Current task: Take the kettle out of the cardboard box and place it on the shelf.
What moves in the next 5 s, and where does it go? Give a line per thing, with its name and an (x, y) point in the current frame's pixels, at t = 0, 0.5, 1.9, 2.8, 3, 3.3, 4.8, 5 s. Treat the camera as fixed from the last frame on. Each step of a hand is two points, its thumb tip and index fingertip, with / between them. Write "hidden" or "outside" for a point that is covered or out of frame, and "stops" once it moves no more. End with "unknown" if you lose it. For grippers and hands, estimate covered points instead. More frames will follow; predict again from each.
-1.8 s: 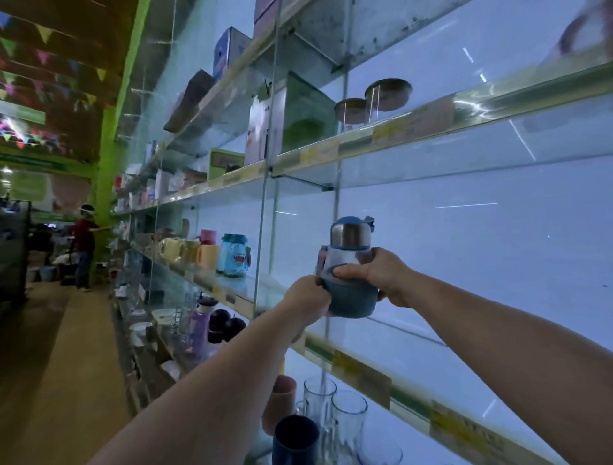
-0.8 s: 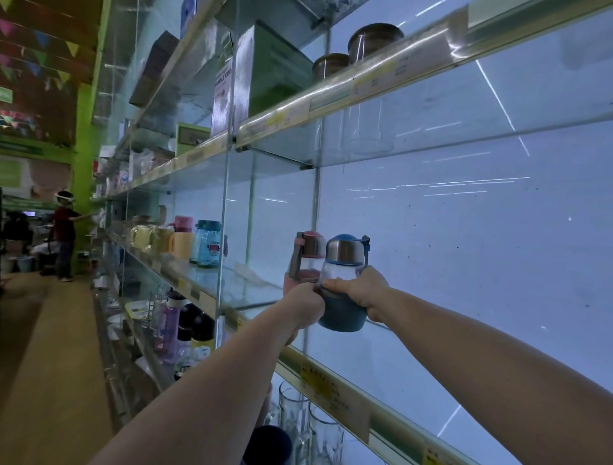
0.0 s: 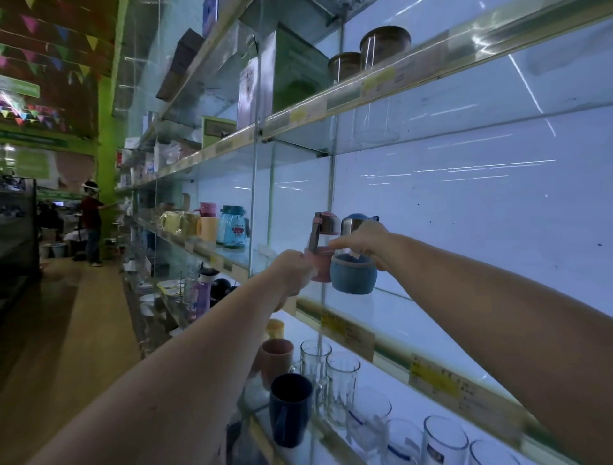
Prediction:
blue-sleeved glass bottle with steel lid: hidden hidden outside outside outside outside outside (40, 460)
left hand: (311, 269)/(308, 267) (140, 404)/(147, 399) outside outside outside outside outside outside
right hand: (326, 243)/(348, 238) (165, 353)/(190, 365) outside outside outside outside outside outside/(73, 408)

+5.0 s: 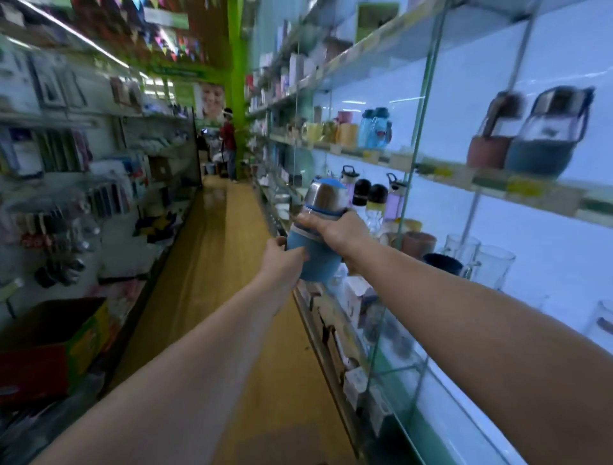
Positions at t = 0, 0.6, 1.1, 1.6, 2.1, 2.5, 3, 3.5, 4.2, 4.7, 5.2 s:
blue-sleeved glass bottle with steel lid: (319, 230) (503, 79) outside outside outside outside outside stops
left hand: (306, 250)/(290, 238) (460, 123)/(447, 123) (586, 125)/(580, 129) (590, 153)/(588, 151) (594, 154)/(593, 147) (593, 155)/(590, 148) (547, 142)/(552, 141) (361, 255)/(364, 257) (285, 457)/(288, 460) outside outside
right hand: (297, 211)/(319, 216) (462, 59)/(486, 80) (599, 70)/outside (590, 111)/outside (590, 117)/outside (594, 115)/outside (563, 72)/outside (361, 232)/(375, 229) (290, 436)/(297, 432) outside outside

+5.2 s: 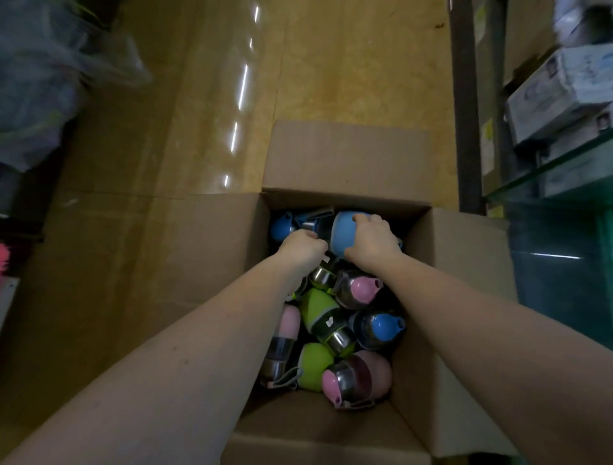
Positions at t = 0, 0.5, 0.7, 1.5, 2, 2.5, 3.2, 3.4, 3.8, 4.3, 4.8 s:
blue-sleeved glass bottle with grey strap: (337, 232) (333, 245) (329, 248) (278, 209) hidden hidden hidden hidden hidden hidden hidden
left hand: (324, 244)/(317, 235) (317, 248)/(308, 239) (315, 253)/(307, 243) (309, 183)/(287, 188) unknown
right hand: (347, 247)/(356, 217) (331, 261)/(348, 219) (328, 262)/(351, 217) (275, 270)/(319, 196) unknown

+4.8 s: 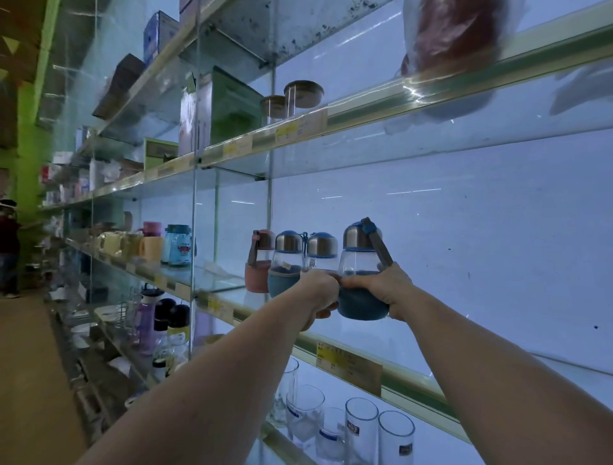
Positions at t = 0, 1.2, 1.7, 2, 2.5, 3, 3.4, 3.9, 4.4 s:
left hand: (332, 289)/(340, 282) (334, 294)/(335, 292) (307, 293)/(305, 284) (291, 297)/(298, 294) (142, 377)/(144, 377) outside outside outside outside
right hand: (336, 278)/(374, 267) (337, 288)/(371, 277) (343, 281)/(377, 268) (319, 283)/(352, 265) (172, 378)/(205, 348) outside outside outside outside

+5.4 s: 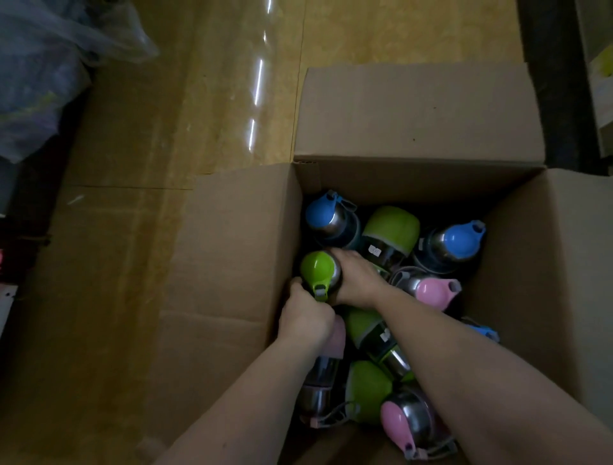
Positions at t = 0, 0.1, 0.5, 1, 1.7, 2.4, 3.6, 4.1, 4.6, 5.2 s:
green-sleeved glass bottle with grey strap: (321, 274) (325, 269) (367, 245) hidden hidden hidden hidden hidden hidden hidden
left hand: (317, 306)/(296, 277) (318, 304)/(296, 273) (348, 279)/(326, 246) unknown
right hand: (318, 300)/(321, 251) (320, 293)/(325, 244) (352, 264)/(355, 236) unknown

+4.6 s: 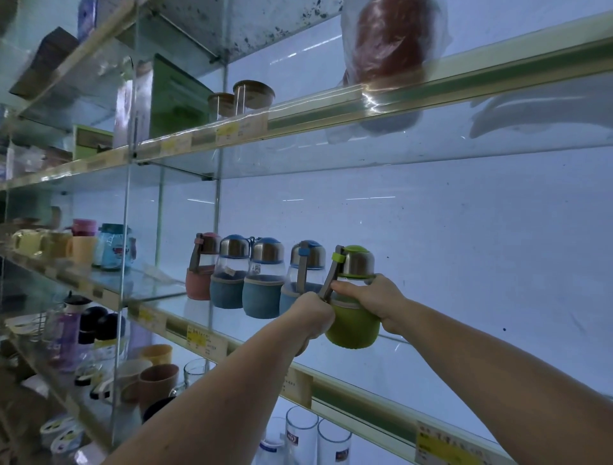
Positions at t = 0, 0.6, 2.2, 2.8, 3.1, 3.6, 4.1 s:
left hand: (325, 306)/(327, 304) (305, 313)/(306, 307) outside outside unknown
right hand: (327, 282)/(355, 280) (331, 295)/(356, 270) outside outside outside unknown

